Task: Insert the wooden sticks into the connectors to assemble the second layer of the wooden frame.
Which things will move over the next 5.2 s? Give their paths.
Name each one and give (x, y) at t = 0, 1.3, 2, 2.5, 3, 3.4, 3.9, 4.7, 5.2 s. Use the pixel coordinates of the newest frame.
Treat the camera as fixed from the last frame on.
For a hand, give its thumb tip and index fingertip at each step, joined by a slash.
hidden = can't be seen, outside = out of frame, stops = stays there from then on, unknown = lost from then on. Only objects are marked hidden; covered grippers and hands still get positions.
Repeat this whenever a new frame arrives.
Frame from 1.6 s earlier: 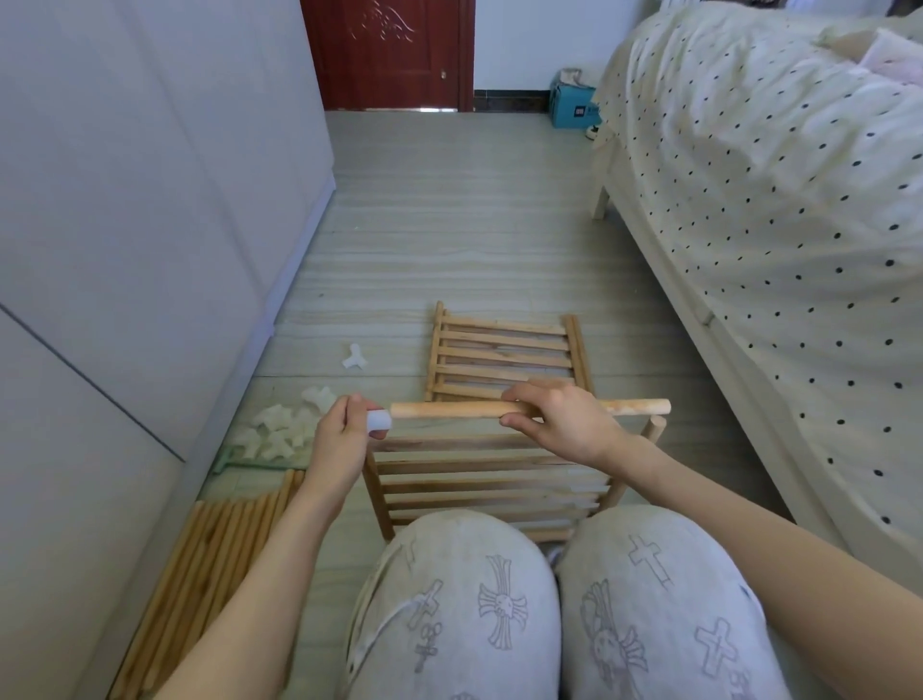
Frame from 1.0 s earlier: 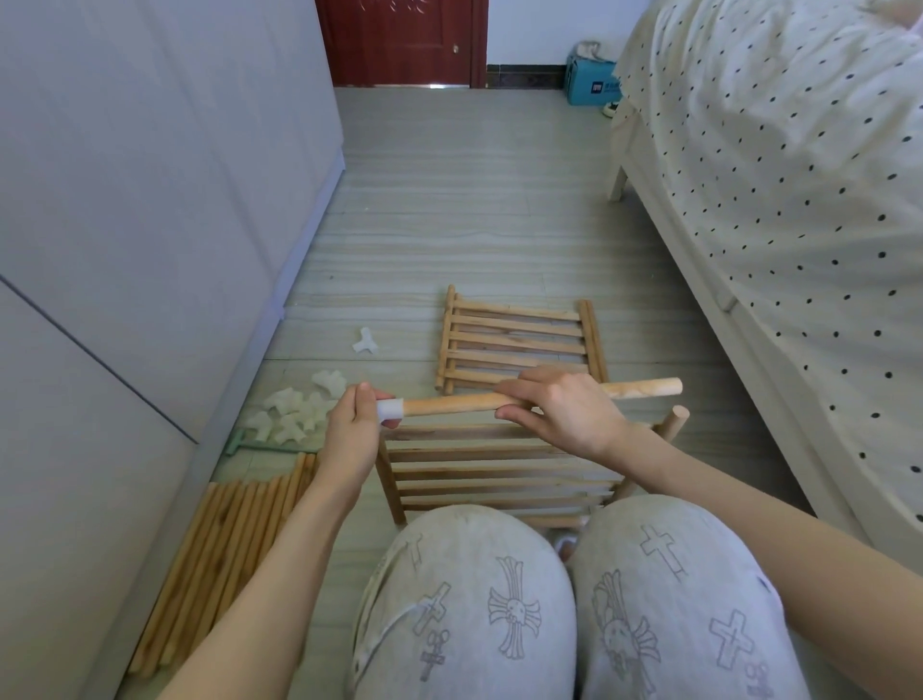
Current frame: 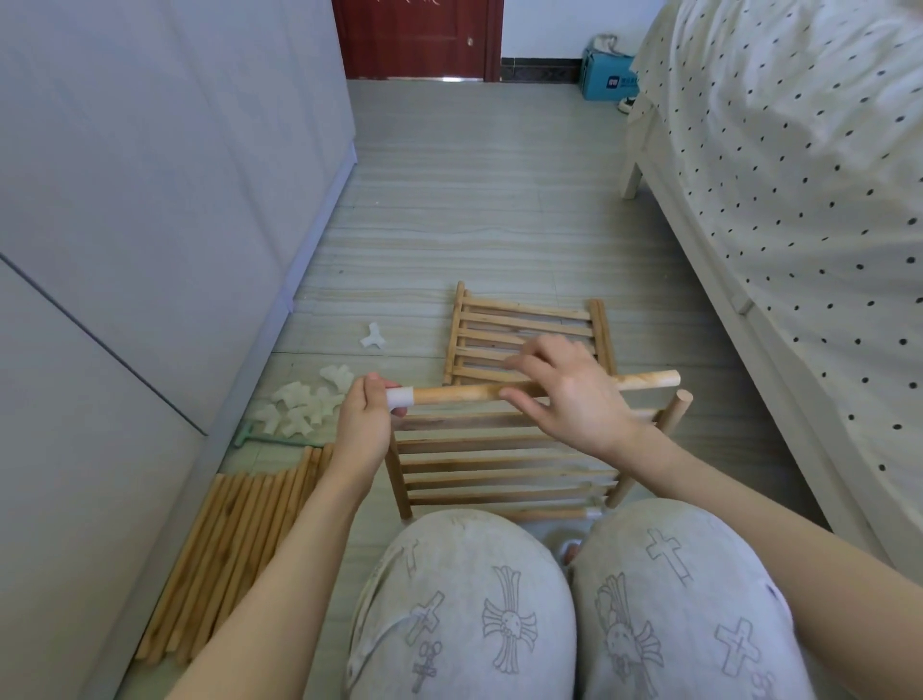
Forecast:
slatted wooden panel: (512, 462) (482, 359) (501, 402) (520, 438) (525, 447) stops
long wooden stick: (539, 388) (539, 371) (539, 371) (539, 371) (539, 371) (539, 371) (508, 373) (503, 372) (494, 368)
white plastic connector: (394, 398) (402, 310) (402, 310) hidden hidden hidden (354, 373) (351, 374) (347, 369)
white plastic connector: hidden hidden (409, 415) (493, 368) (494, 376) (512, 373) (730, 387) (691, 379) (672, 377)
left hand: (366, 370)/(394, 380) (304, 417)/(300, 412) (392, 413)/(398, 397) (476, 352)/(489, 339) (474, 358)/(487, 344) (490, 363)/(500, 346) (540, 378)/(546, 355) (535, 371)/(547, 356) (527, 365)/(541, 350)
right hand: (500, 391)/(504, 369) (491, 338)/(492, 333) (481, 369)/(477, 366) (503, 394)/(481, 370) (513, 355)/(498, 361) (506, 393)/(508, 364) (720, 407)/(720, 363) (690, 398)/(681, 348) (666, 411)/(677, 354)

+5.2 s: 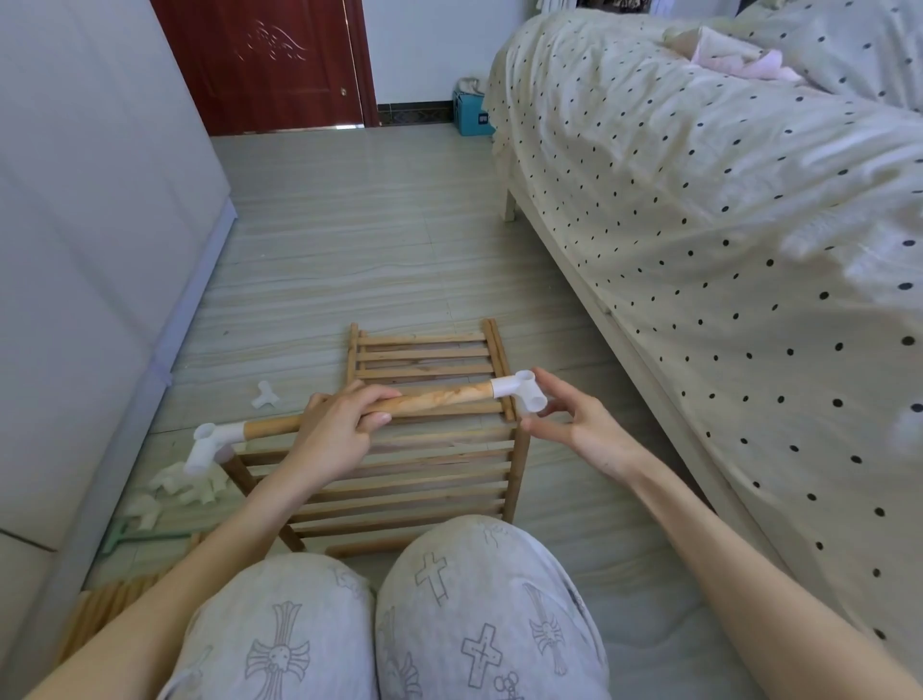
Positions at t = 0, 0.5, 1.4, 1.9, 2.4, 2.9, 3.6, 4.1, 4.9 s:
slatted wooden panel: (397, 483) (392, 488) (390, 488) (389, 483) (394, 490) (376, 493) (371, 492) (367, 485) (376, 464)
long wooden stick: (375, 408) (373, 414) (378, 424) (381, 431) (384, 442) (374, 446) (373, 449) (372, 429) (372, 369)
white plastic connector: (211, 442) (208, 441) (210, 447) (212, 450) (206, 465) hidden hidden hidden (240, 399)
white plastic connector: (522, 388) (523, 403) (508, 413) (503, 415) hidden hidden hidden hidden (457, 342)
left hand: (384, 404)/(399, 386) (383, 413)/(401, 392) (390, 428)/(401, 403) (402, 385)/(391, 411) (400, 406)/(384, 452) (312, 402)/(296, 461) (317, 410)/(302, 457) (285, 388)/(276, 421) (263, 445)/(233, 405)
right hand: (519, 423)/(526, 365) (512, 437)/(503, 427) (513, 373)/(509, 408) (513, 392)/(513, 407) (501, 384)/(508, 411) (467, 377)/(487, 419) (404, 399)/(444, 434) (417, 374)/(467, 416) (476, 398)/(478, 385)

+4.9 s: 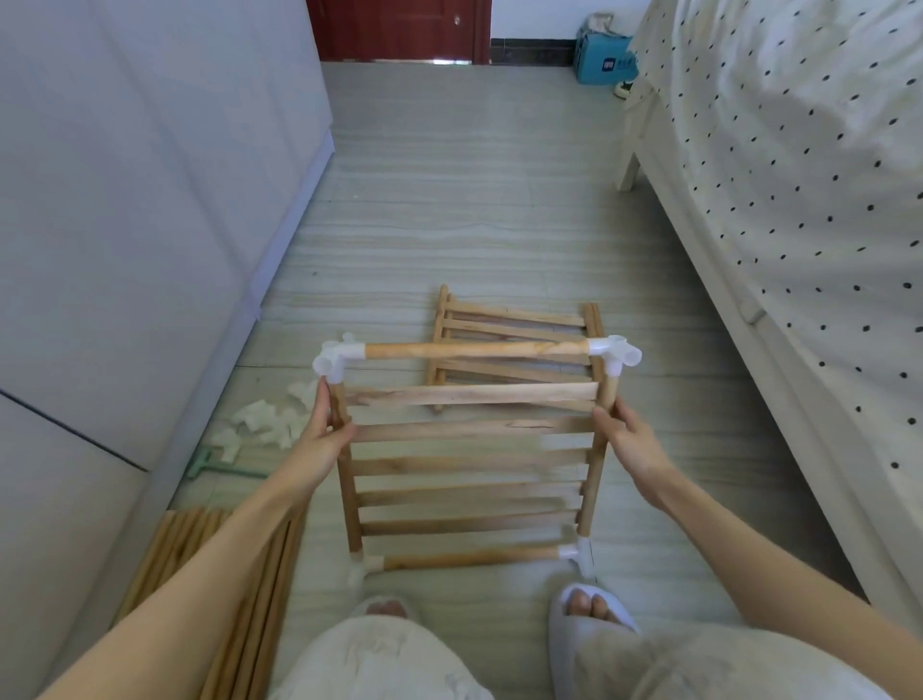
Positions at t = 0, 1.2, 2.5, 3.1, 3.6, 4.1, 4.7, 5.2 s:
slatted wooden panel: (473, 462) (495, 499) (487, 470) stops
long wooden stick: (476, 349) (493, 407) (484, 384) stops
white plastic connector: (335, 358) (411, 403) (402, 381) stops
white plastic connector: (616, 352) (577, 409) (565, 384) stops
wooden stick: hidden hidden hidden hidden (181, 565) (204, 535) (399, 499) (590, 478)
wooden stick: hidden hidden hidden hidden (174, 564) (198, 537) (388, 500) (352, 476)
wooden stick: hidden hidden hidden hidden (161, 568) (191, 541) (386, 508) (328, 493)
wooden stick: hidden hidden hidden hidden (167, 562) (195, 532) (375, 506) (342, 490)
left hand: (357, 418)/(330, 367) (404, 445)/(408, 426) (178, 623)/(157, 585) (177, 592)/(136, 573) (195, 583)/(144, 559) (223, 535)/(201, 519) (417, 508)/(413, 472) (367, 479)/(369, 466)
right hand: (594, 408)/(595, 389) (593, 461)/(587, 458) (419, 555)/(409, 517) (423, 557)/(411, 519) (426, 559)/(413, 520) (417, 549)/(411, 521) (396, 475)/(403, 476) (599, 460)/(596, 463)

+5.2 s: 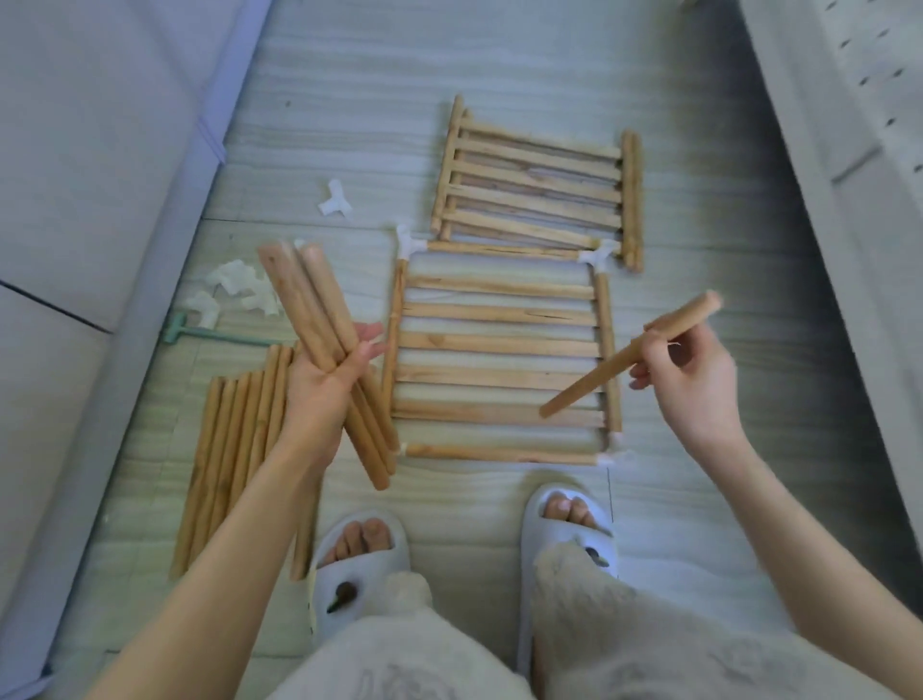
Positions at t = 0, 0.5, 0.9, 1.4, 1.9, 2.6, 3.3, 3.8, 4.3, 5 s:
wooden stick: (635, 354) (737, 430) (709, 452) (711, 459) (707, 459) (696, 455) (703, 446) (703, 446) (700, 450) (696, 456)
wooden stick: (350, 343) (329, 384) (325, 394) (349, 418) (348, 447) (361, 440) (359, 448) (355, 453) (346, 461) (359, 452)
wooden stick: (323, 361) (297, 412) (286, 425) (307, 425) (310, 433) (327, 434) (295, 437) (294, 451) (284, 412) (311, 390)
wooden stick: (339, 358) (309, 403) (299, 411) (323, 410) (326, 418) (341, 421) (317, 423) (306, 433) (292, 406) (320, 384)
left hand: (368, 347)/(370, 332) (357, 391)/(339, 365) (344, 406)/(318, 371) (363, 430)/(356, 413) (362, 461)/(363, 446) (372, 451)/(371, 430) (356, 439)/(356, 416) (348, 445)/(353, 429) (348, 431)/(325, 413) (347, 407)/(324, 417)
right hand: (649, 333)/(645, 337) (756, 412)/(756, 425) (700, 439)/(725, 456) (702, 448)/(714, 469) (698, 445)/(714, 464) (697, 454)/(698, 443) (556, 445)/(557, 444) (527, 458)/(528, 452) (658, 423)/(658, 408) (709, 417)/(728, 433)

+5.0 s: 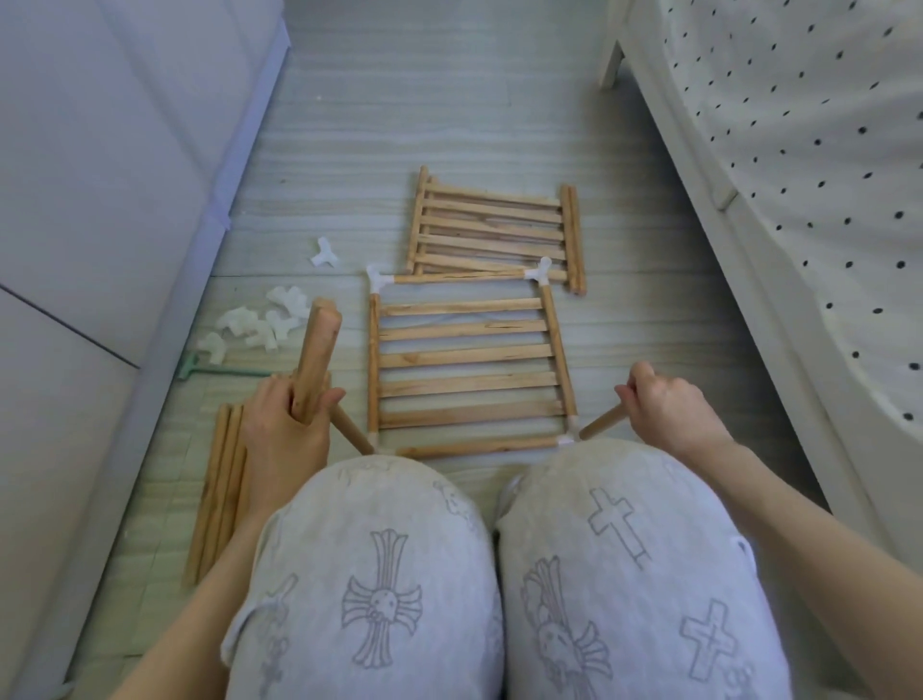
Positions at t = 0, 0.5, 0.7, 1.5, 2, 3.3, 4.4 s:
wooden stick: (613, 416) (618, 415) (616, 414) (628, 409) (638, 406) hidden hidden
wooden stick: (309, 380) (313, 394) (324, 391) (313, 377) (261, 284) (299, 232) (324, 241)
wooden stick: (316, 375) (318, 390) (329, 388) (318, 379) (256, 274) (581, 191) (567, 218)
left hand: (336, 392)/(319, 401) (322, 413)/(320, 393) (328, 410)/(320, 403) (331, 425)/(340, 393) (287, 232)/(301, 224) (337, 213)/(340, 225) (352, 224)/(354, 242)
right hand: (618, 383)/(633, 394) (629, 400)/(638, 399) (623, 396)/(639, 400) (625, 386)/(644, 406) (499, 312)/(495, 314) (550, 225)/(554, 229) (542, 260)/(544, 261)

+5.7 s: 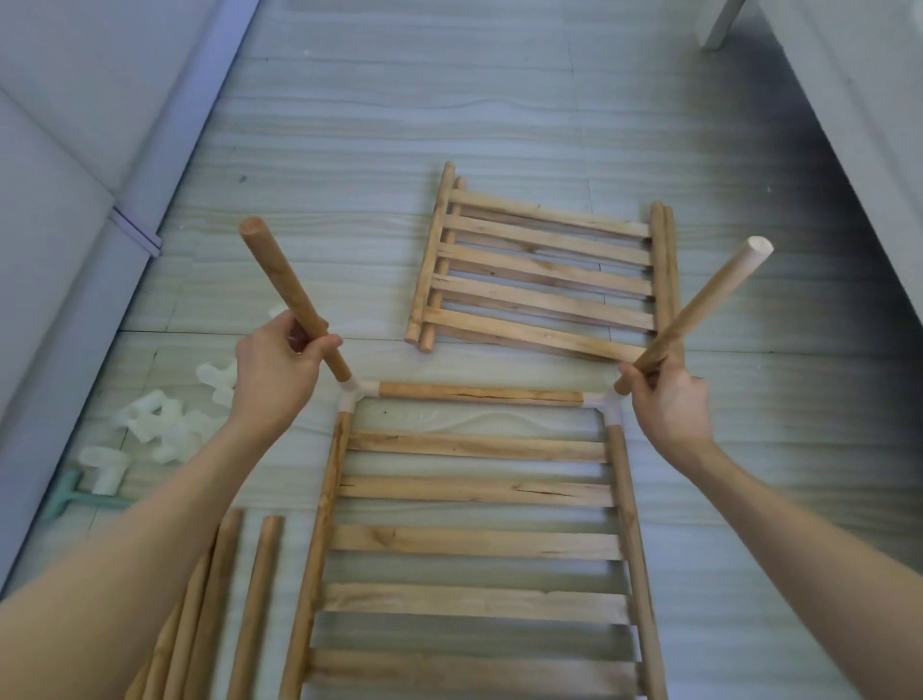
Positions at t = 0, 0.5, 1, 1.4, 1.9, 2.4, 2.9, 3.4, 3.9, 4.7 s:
slatted wooden panel: (475, 543) (475, 543) (475, 543) (475, 543) (507, 510) (482, 535) stops
white plastic connector: (355, 393) (355, 393) (355, 393) (355, 393) (382, 362) (302, 401) stops
white plastic connector: (606, 404) (606, 404) (606, 404) (606, 404) (624, 372) (605, 389) stops
wooden stick: (298, 302) (299, 303) (301, 305) (299, 306) (345, 268) (272, 307) stops
wooden stick: (692, 316) (699, 312) (720, 318) (723, 326) (743, 295) (624, 347) stops
white plastic connector: (199, 430) (199, 430) (199, 430) (199, 430) (199, 430) (199, 430) (218, 414) (217, 295) (249, 229) (255, 201)
left hand: (337, 330)/(327, 324) (333, 331)/(325, 326) (335, 335)/(328, 331) (337, 356)/(335, 338) (356, 475)/(348, 456) (288, 449)/(301, 406) (238, 401)/(250, 383) (170, 255)/(204, 287) (239, 215)/(225, 229) (280, 202)/(266, 156)
right hand: (625, 361)/(635, 370) (666, 284)/(660, 318) (655, 312)/(657, 340) (633, 361)/(636, 369) (637, 357)/(655, 350) (416, 527)/(417, 452) (416, 559)/(413, 474) (342, 341)/(322, 325) (300, 245)/(299, 217) (304, 225)/(288, 190)

